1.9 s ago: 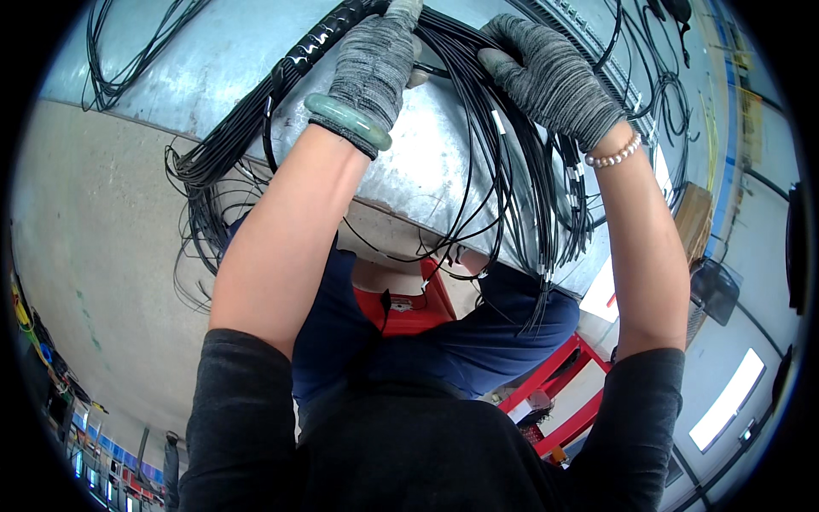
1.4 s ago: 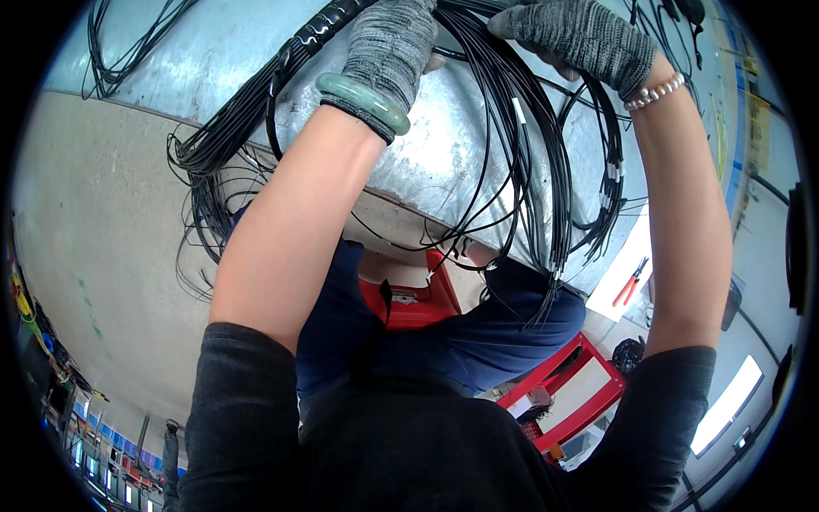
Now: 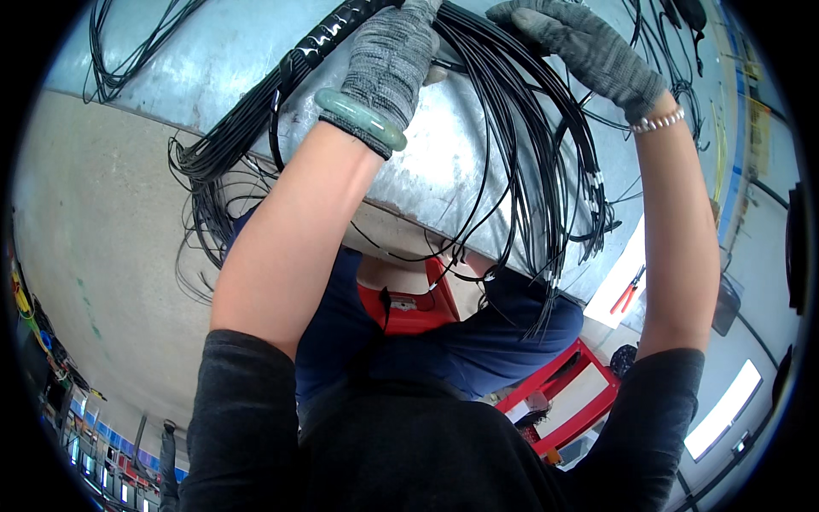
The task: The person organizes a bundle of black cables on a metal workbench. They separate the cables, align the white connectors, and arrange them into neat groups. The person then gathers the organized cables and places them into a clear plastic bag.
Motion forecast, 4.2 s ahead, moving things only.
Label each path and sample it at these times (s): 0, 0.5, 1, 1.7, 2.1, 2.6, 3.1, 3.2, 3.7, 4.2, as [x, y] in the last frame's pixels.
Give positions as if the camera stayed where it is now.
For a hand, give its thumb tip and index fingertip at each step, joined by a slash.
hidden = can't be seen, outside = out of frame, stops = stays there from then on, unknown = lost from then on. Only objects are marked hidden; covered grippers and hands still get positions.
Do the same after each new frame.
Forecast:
left hand: outside/[436, 22] [440, 15]/[439, 4] outside/[437, 23] outside/[446, 35] [443, 3]/[438, 34] [449, 0]/[447, 27] [443, 0]/[445, 31] stops
right hand: [519, 33]/[504, 23] outside [540, 30]/[561, 27] unknown

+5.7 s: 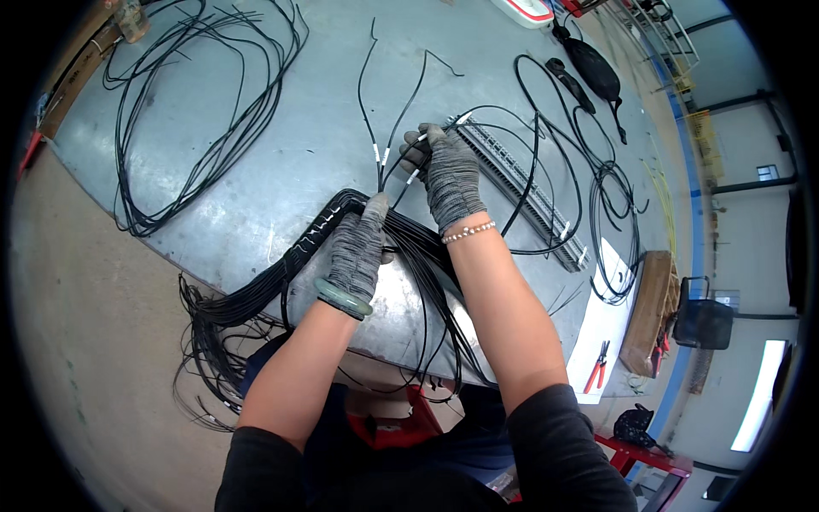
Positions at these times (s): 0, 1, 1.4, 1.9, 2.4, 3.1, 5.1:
taped bundle of black cables with white labels: [394, 223] [391, 221] [399, 218] [424, 247] [449, 268] [477, 303] [400, 229]
left hand: [383, 195]/[386, 225] [388, 192]/[379, 217] [383, 185]/[383, 209] [385, 182]/[384, 207] [382, 179]/[385, 200] [380, 177]/[384, 193] [389, 212]/[375, 218]
right hand: [428, 125]/[418, 129] [462, 248]/[458, 253] [432, 335]/[435, 308] [392, 425]/[390, 404] [373, 403]/[368, 399] [419, 438]/[410, 426] [471, 409]/[457, 402]

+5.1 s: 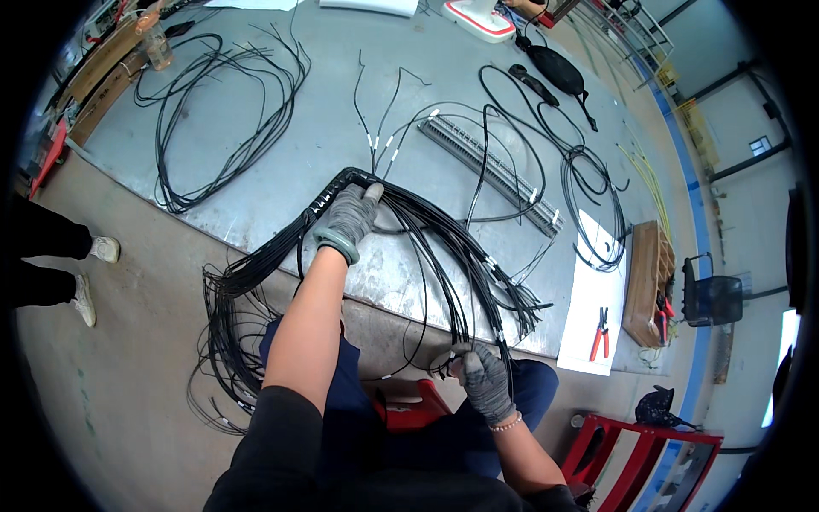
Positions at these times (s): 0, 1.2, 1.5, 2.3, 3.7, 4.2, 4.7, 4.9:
taped bundle of black cables with white labels: [389, 195] [370, 192] stops
left hand: [381, 185]/[370, 196] [501, 323]/[504, 328] [513, 335]/[516, 337] [507, 316]/[513, 318] [428, 235]/[438, 241] [423, 240]/[426, 256] [418, 251]/[406, 258] [420, 248]/[413, 263]
right hand: [469, 353]/[456, 352] [489, 346]/[480, 351] [501, 355]/[497, 345] [497, 345]/[494, 332] [485, 282]/[483, 278] [406, 209]/[406, 193] stops

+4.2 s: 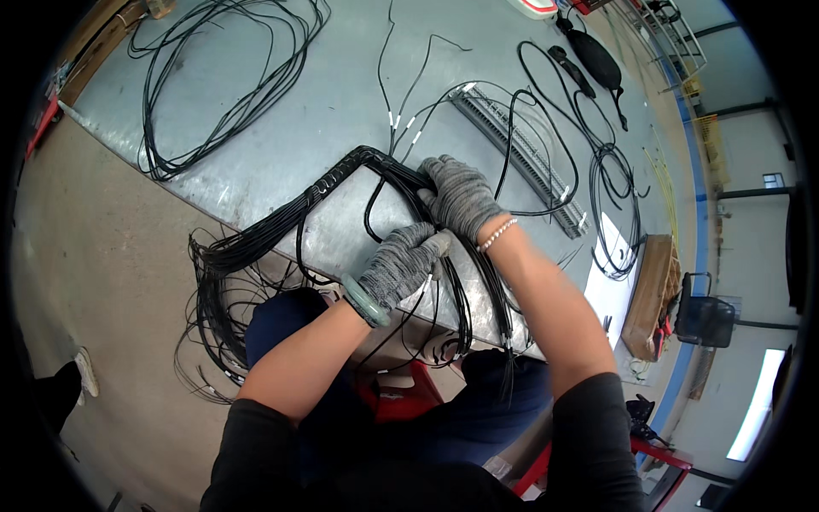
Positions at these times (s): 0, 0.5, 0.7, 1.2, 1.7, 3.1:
left hand: [446, 235]/[446, 253] [438, 246]/[422, 250] [441, 245]/[430, 259] [410, 227]/[409, 251] [429, 243]/[428, 259] [441, 235]/[433, 246]

